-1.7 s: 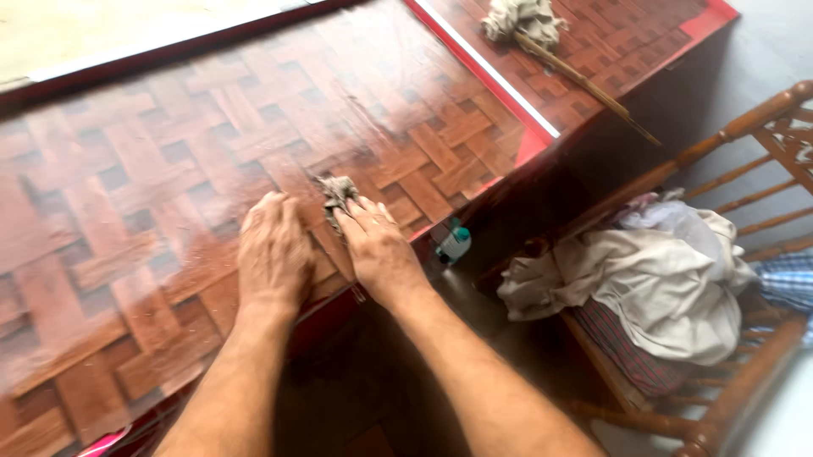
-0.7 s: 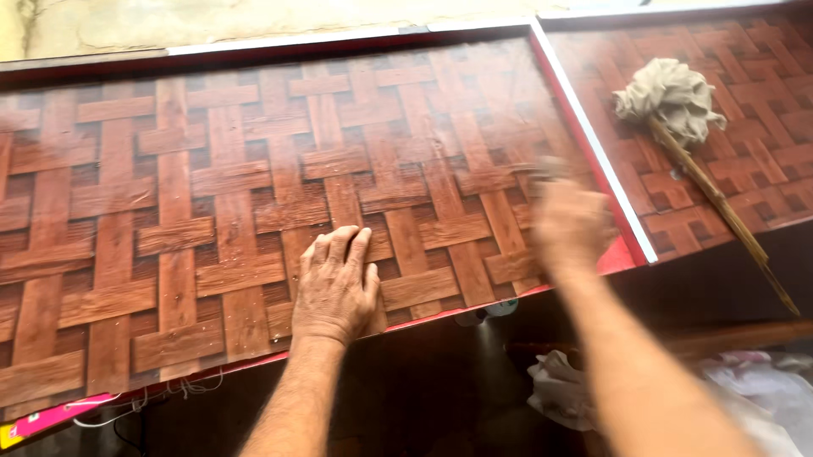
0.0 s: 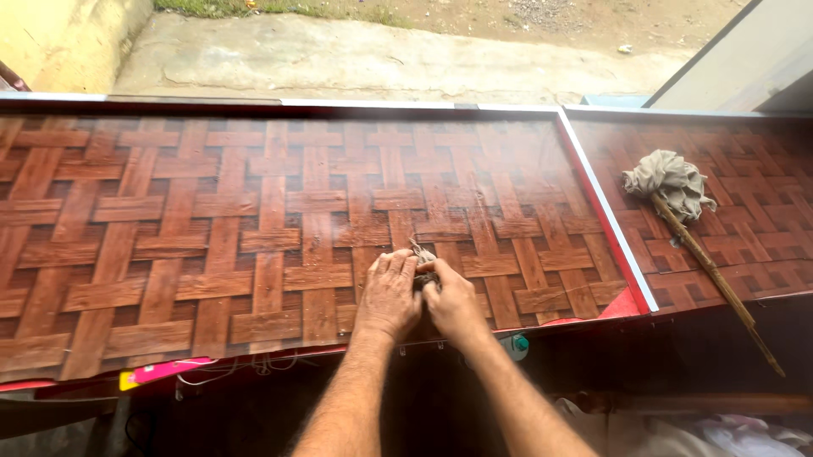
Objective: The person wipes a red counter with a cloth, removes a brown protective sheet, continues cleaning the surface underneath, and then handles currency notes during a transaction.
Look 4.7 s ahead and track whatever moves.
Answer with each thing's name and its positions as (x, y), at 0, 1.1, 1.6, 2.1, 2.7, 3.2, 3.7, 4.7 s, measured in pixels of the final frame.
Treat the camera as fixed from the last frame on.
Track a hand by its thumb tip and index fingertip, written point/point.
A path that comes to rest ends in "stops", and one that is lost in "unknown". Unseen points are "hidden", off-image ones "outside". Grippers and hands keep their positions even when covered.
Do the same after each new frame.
small grey-brown wiping cloth: (423, 261) (428, 268) (390, 160) (385, 151) (393, 46) outside outside (378, 192)
brown weave-patterned sheet with plain mauve back: (280, 235) (217, 220) (178, 169) (163, 169) (183, 131) (210, 67) (280, 150) (169, 209)
left hand: (417, 283)/(412, 254) (375, 291)/(375, 294) (334, 180)/(341, 177) (317, 177)/(309, 180) outside outside (63, 29)/outside (303, 279)/(300, 249)
right hand: (426, 281)/(422, 265) (407, 275)/(439, 257) (382, 181)/(396, 137) (382, 163)/(378, 169) (381, 58)/(387, 66) outside outside (385, 202)/(376, 181)

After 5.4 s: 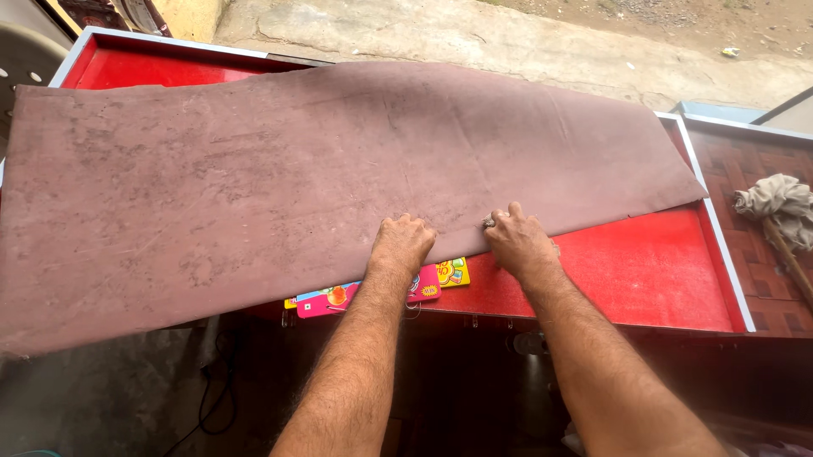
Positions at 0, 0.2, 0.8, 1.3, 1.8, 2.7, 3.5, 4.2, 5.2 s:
small grey-brown wiping cloth: (492, 223) (547, 251) (544, 236) (539, 245) (526, 226) (505, 194) (493, 128) (545, 107) (631, 139)
brown weave-patterned sheet with plain mauve back: (337, 178) (343, 186) (331, 173) (340, 162) (362, 199) (379, 216) (373, 213) stops
left hand: (415, 252)/(422, 243) (414, 255)/(419, 245) (415, 256)/(425, 240) (414, 245)/(421, 239) (399, 322)/(409, 300) (470, 207)/(476, 191) (460, 172)/(457, 163) (479, 138)/(480, 115) (477, 146)/(470, 125)
right hand: (504, 245)/(502, 241) (497, 240)/(499, 239) (491, 240)/(495, 237) (485, 230)/(490, 228) (490, 318)/(494, 300) (485, 220)/(506, 198) (479, 148)/(489, 127) (513, 125)/(530, 103) (611, 136)/(613, 140)

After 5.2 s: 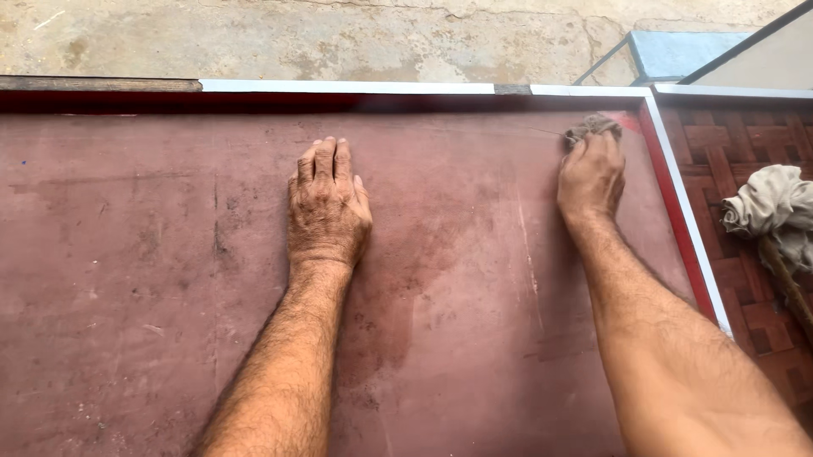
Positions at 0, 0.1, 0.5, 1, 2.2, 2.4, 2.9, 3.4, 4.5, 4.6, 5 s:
small grey-brown wiping cloth: (593, 131) (530, 117) (554, 115) (437, 113) (586, 105) (531, 121) (545, 167) (542, 213) (749, 373) (731, 331) (701, 200)
left hand: (354, 178)/(339, 141) (354, 176)/(339, 139) (347, 174)/(335, 135) (352, 173)/(344, 133) (482, 161)/(473, 126) (479, 158)/(473, 125) (463, 159)/(463, 142) (455, 180)/(451, 162) (513, 288)/(487, 244) (515, 287)/(490, 243) (514, 281)/(493, 242)
right hand: (564, 128)/(567, 129) (504, 133)/(517, 135) (533, 121)/(538, 104) (444, 153)/(449, 120) (561, 136)/(576, 112) (547, 157)/(539, 134) (557, 210)/(549, 183) (558, 261)/(549, 232) (705, 394)/(722, 370) (697, 362)/(717, 337) (640, 220)/(662, 194)

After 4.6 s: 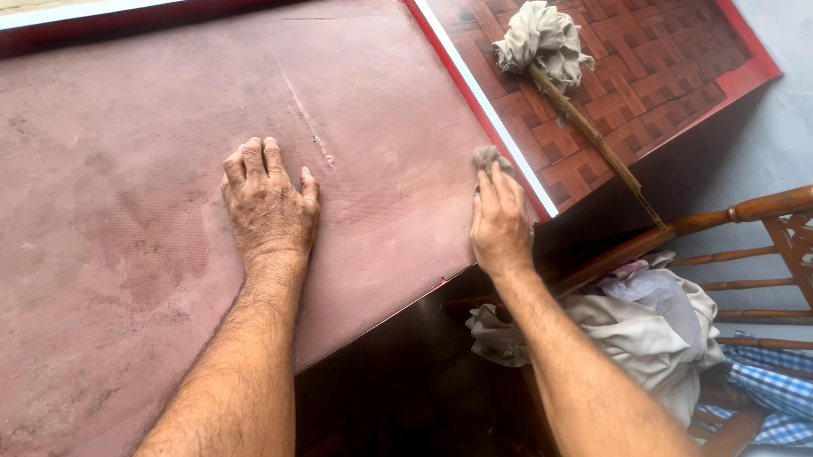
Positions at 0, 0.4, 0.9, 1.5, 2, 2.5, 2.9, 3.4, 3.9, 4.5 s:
small grey-brown wiping cloth: (490, 163) (446, 70) (437, 157) (171, 174) (92, 203) (152, 144) (114, 123) outside outside outside
left hand: (307, 175)/(270, 142) (310, 174)/(280, 145) (255, 172)/(271, 143) (78, 236)/(72, 201) (25, 251)/(10, 210) outside (4, 237)/outside outside outside outside
right hand: (476, 196)/(487, 173) (409, 100)/(424, 76) (419, 203)/(430, 157) (199, 211)/(181, 173) (149, 234)/(133, 201) (135, 191)/(130, 149) (110, 178)/(119, 138) (9, 154)/(4, 115) outside (2, 197)/outside

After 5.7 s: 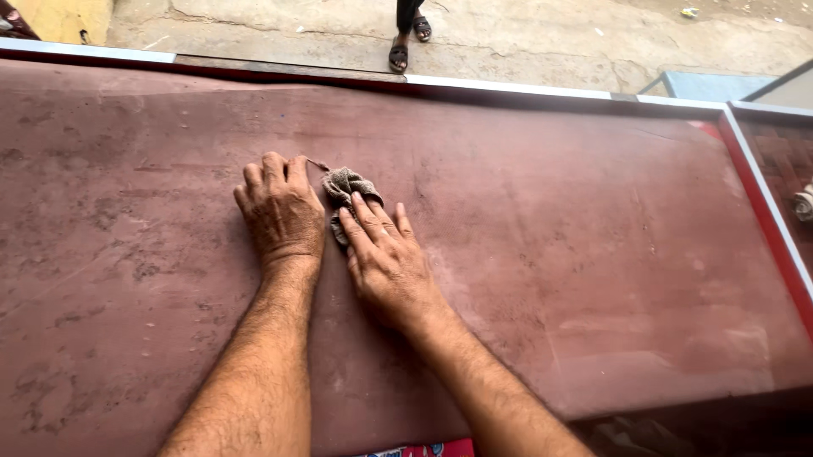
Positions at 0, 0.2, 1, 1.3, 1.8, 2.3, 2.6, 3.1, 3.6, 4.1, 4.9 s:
small grey-brown wiping cloth: (349, 193) (565, 198) (466, 245) (302, 246) (257, 218) (374, 122) (54, 171) (156, 248) (46, 290) outside (18, 433)
brown weave-patterned sheet with plain mauve back: (349, 260) (284, 282) stops
left hand: (295, 173)/(293, 161) (294, 184)/(291, 163) (220, 281)/(207, 245) (202, 270)/(192, 242) (208, 274)/(192, 247) (137, 283)/(88, 253) (119, 281)/(74, 275) (64, 284)/outside outside outside unknown
right hand: (372, 249)/(371, 215) (537, 227)/(545, 201) (417, 307)/(440, 273) (298, 321)/(297, 279) (259, 285)/(249, 246) (285, 157)/(320, 129) (39, 224)/(34, 187) (126, 320)/(96, 278) outside outside unknown

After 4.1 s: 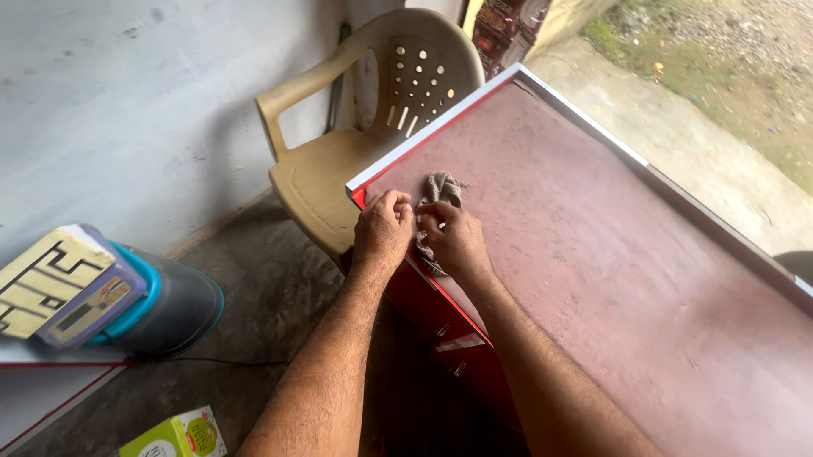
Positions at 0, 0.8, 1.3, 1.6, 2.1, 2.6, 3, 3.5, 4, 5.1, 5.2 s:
small grey-brown wiping cloth: (440, 203) (478, 258) (478, 258) (478, 258) (478, 258) hidden hidden hidden hidden hidden hidden
left hand: (407, 206)/(403, 199) outside outside unknown
right hand: (428, 211)/(423, 206) outside unknown

